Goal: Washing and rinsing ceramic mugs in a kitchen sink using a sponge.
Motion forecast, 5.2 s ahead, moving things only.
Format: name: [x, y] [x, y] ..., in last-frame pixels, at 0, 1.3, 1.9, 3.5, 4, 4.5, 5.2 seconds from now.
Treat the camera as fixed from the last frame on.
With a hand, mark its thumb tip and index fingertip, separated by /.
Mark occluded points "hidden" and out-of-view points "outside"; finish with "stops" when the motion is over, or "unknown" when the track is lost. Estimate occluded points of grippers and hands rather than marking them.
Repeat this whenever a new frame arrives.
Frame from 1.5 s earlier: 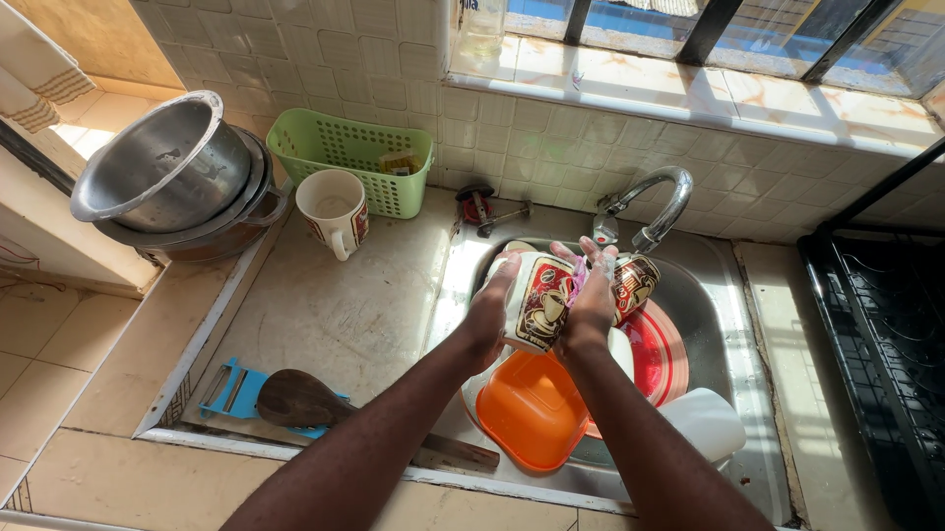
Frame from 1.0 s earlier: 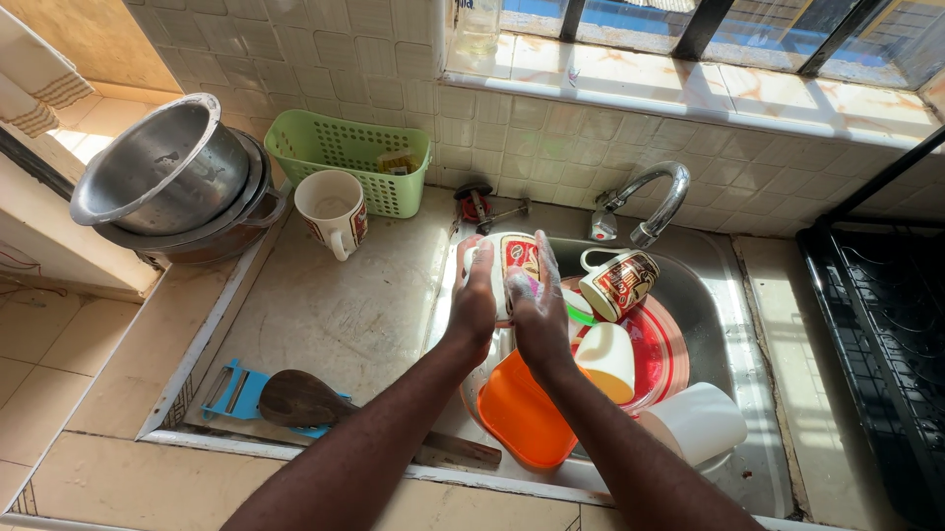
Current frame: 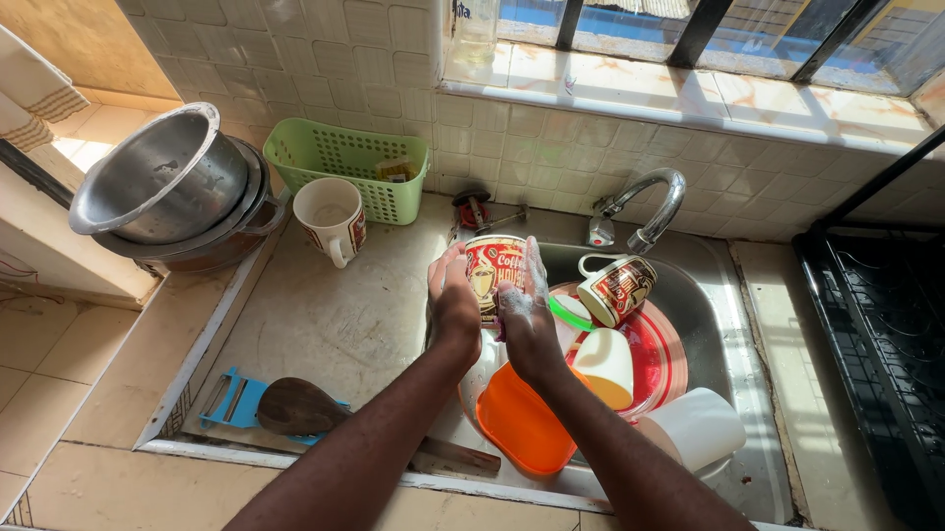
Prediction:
cream ceramic mug with red coffee print: [496, 277] [515, 275] [546, 303] [481, 260] [474, 261] stops
pink soapy sponge: [520, 296] hidden [590, 281] [548, 285] [519, 288] [516, 297] [528, 297]
left hand: [466, 256]/[470, 244] [517, 259]/[502, 238] [572, 304]/[556, 253] [467, 230]/[474, 248] [478, 233]/[455, 259] [474, 235]/[443, 254] [481, 233]/[445, 247]
right hand: [503, 275]/[497, 279] [528, 283]/[564, 234] [608, 252]/[565, 234] [545, 268]/[550, 264] [538, 300]/[524, 283] [498, 291]/[514, 292] [504, 292]/[520, 295]

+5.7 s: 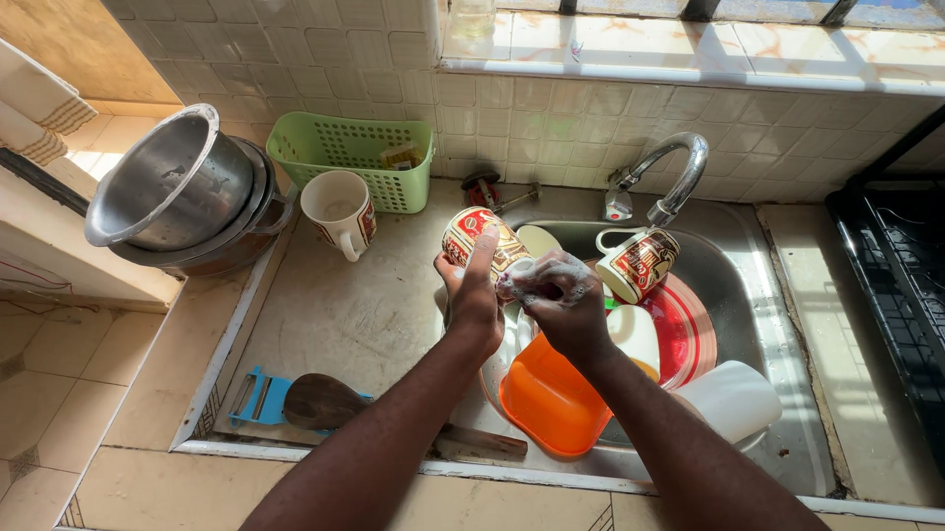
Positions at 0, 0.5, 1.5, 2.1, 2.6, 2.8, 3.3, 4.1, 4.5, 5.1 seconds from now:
cream ceramic mug with red coffee print: [486, 249] [480, 246] [515, 263] [512, 261] [535, 267] [550, 280] [536, 272] [543, 291] [542, 291] [562, 271]
pink soapy sponge: [534, 286] [548, 274] [574, 272] [555, 251] [576, 261] [593, 256] [588, 262] [579, 275] [584, 279] [608, 263]
left hand: [497, 226]/[460, 243] [482, 221]/[456, 239] [475, 217]/[523, 231] [469, 223]/[520, 235] [499, 232]/[546, 249] [520, 238]/[557, 253] [526, 241]/[521, 233] [515, 236]/[577, 253] [512, 237]/[578, 255] [569, 275]/[539, 254]
right hand: [509, 284]/[518, 280] [525, 266]/[537, 266] [560, 253]/[575, 265] [538, 251]/[564, 238] [557, 253]/[576, 234] [577, 280]/[593, 260] [539, 261]/[571, 221] [545, 262]/[556, 259] [540, 266]/[560, 270] [574, 237]/[581, 248]

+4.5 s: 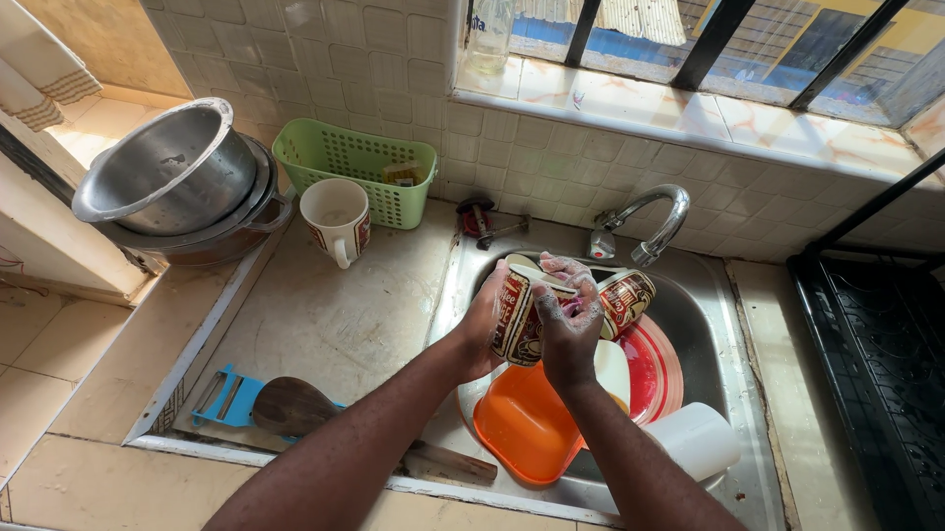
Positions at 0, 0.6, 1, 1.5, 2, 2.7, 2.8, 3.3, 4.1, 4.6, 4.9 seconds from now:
cream ceramic mug with red coffee print: [527, 313] [549, 294] [552, 298] [528, 298] [521, 287] [501, 277] [499, 273] [505, 281] [505, 288] [521, 299] [538, 325]
pink soapy sponge: [570, 304] [593, 291] [593, 284] [560, 291] hidden hidden hidden [519, 332] [526, 328] [530, 327] [549, 318]
left hand: [504, 258]/[564, 283] [557, 299]/[528, 277] [576, 305]/[528, 261] [546, 276]/[516, 247] [527, 262]/[506, 250] [474, 236]/[494, 251] [470, 235]/[493, 248] [527, 260]/[499, 242] [513, 257]/[501, 246] [542, 273]/[525, 259] [557, 302]/[546, 282]
right hand: [530, 287]/[547, 293] [564, 264]/[569, 275] [575, 257]/[559, 275] [538, 278]/[553, 253] [533, 285]/[552, 245] [491, 309]/[481, 279] [489, 307]/[477, 276] [529, 290]/[515, 251] [510, 291]/[528, 244] [536, 283]/[533, 247] [566, 278]/[550, 256]

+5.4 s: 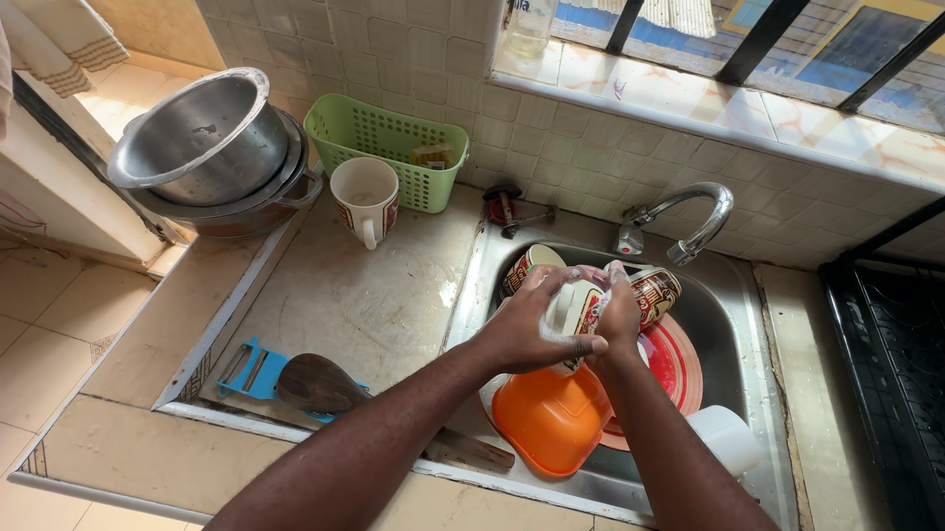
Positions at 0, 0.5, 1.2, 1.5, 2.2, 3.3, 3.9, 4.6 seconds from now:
cream ceramic mug with red coffee print: [577, 317] [555, 299] [533, 272] [543, 281] [532, 278] [533, 279] [503, 243] [532, 255]
pink soapy sponge: [604, 299] hidden hidden hidden [543, 310] [553, 304] [531, 313] [558, 324]
left hand: [607, 344]/[587, 277] [584, 304]/[557, 259] [516, 229]/[512, 247] [535, 239]/[544, 245] [496, 242]/[505, 243] [555, 264]/[521, 238] [546, 254]/[477, 228] [563, 286]/[508, 242]
right hand: [610, 262]/[575, 273] [575, 272]/[570, 245] [529, 295]/[509, 271] [573, 279]/[558, 244] [557, 285]/[552, 269] [569, 272]/[564, 244] [539, 278]/[512, 274] [543, 278]/[529, 285]

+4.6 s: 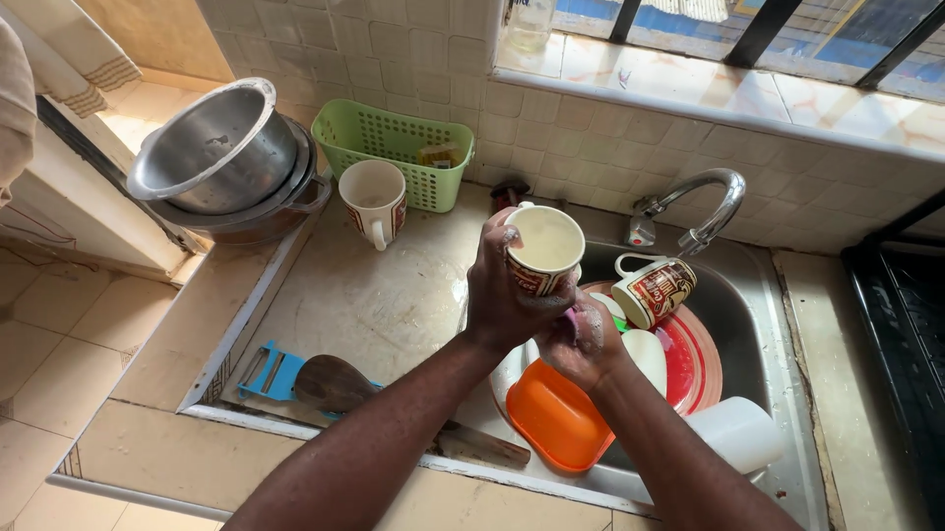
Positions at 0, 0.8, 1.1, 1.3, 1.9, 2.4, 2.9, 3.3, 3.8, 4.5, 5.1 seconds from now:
cream ceramic mug with red coffee print: [542, 251] [533, 244] [527, 242] [489, 226] [442, 217] [444, 214] [448, 216] [450, 212] [404, 171] [375, 167] [378, 166]
pink soapy sponge: [571, 320] [554, 327] [553, 320] [540, 313] [545, 314] [543, 315] [544, 314] [543, 314] [540, 315] [542, 316] [563, 301]
left hand: [575, 282]/[517, 238] [558, 275]/[514, 231] [547, 272]/[505, 232] [513, 249]/[472, 220] [474, 232]/[444, 227] [469, 243]/[459, 229] [478, 239]/[460, 244] [487, 231]/[464, 243] [449, 198]/[423, 223] [406, 190]/[400, 190] [425, 199]/[417, 186]
right hand: [555, 274]/[540, 281] [549, 295]/[541, 300] [544, 286]/[543, 289] [538, 285]/[531, 282] [540, 285]/[533, 284] [539, 287]/[533, 286] [539, 285]/[531, 285] [537, 287]/[532, 286] [536, 287]/[530, 287] [537, 287]/[531, 287] [567, 281]/[563, 277]

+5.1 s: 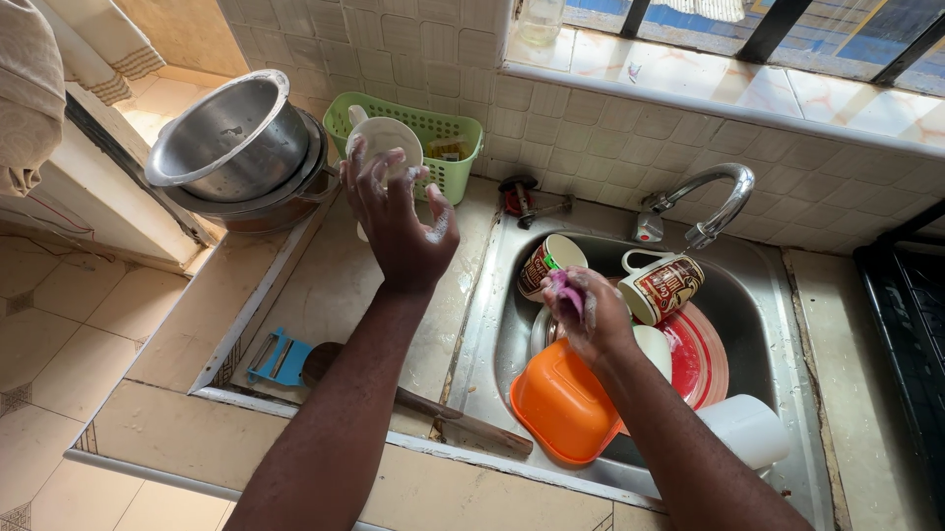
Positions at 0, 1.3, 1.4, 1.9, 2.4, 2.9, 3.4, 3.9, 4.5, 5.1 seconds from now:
pink soapy sponge: [567, 294] [626, 274] [631, 275] [633, 276] [631, 273] [629, 271] [626, 272] [624, 259] [576, 276] [558, 297]
left hand: [430, 189]/[422, 175] [522, 287]/[527, 280] [522, 287]/[527, 280] [525, 290]/[530, 280] [520, 278]/[526, 273] [519, 278]/[526, 273] [521, 278]/[527, 273] [522, 280]/[528, 275] [536, 294]/[539, 280] [548, 312]/[540, 263]
right hand: [571, 273]/[567, 270] [658, 266]/[642, 260] [670, 268]/[651, 261] [675, 268]/[633, 250] [672, 269]/[632, 249] [669, 266]/[630, 246] [667, 267]/[628, 248] [622, 265]/[637, 253] [580, 290]/[561, 268] [559, 309]/[549, 291]

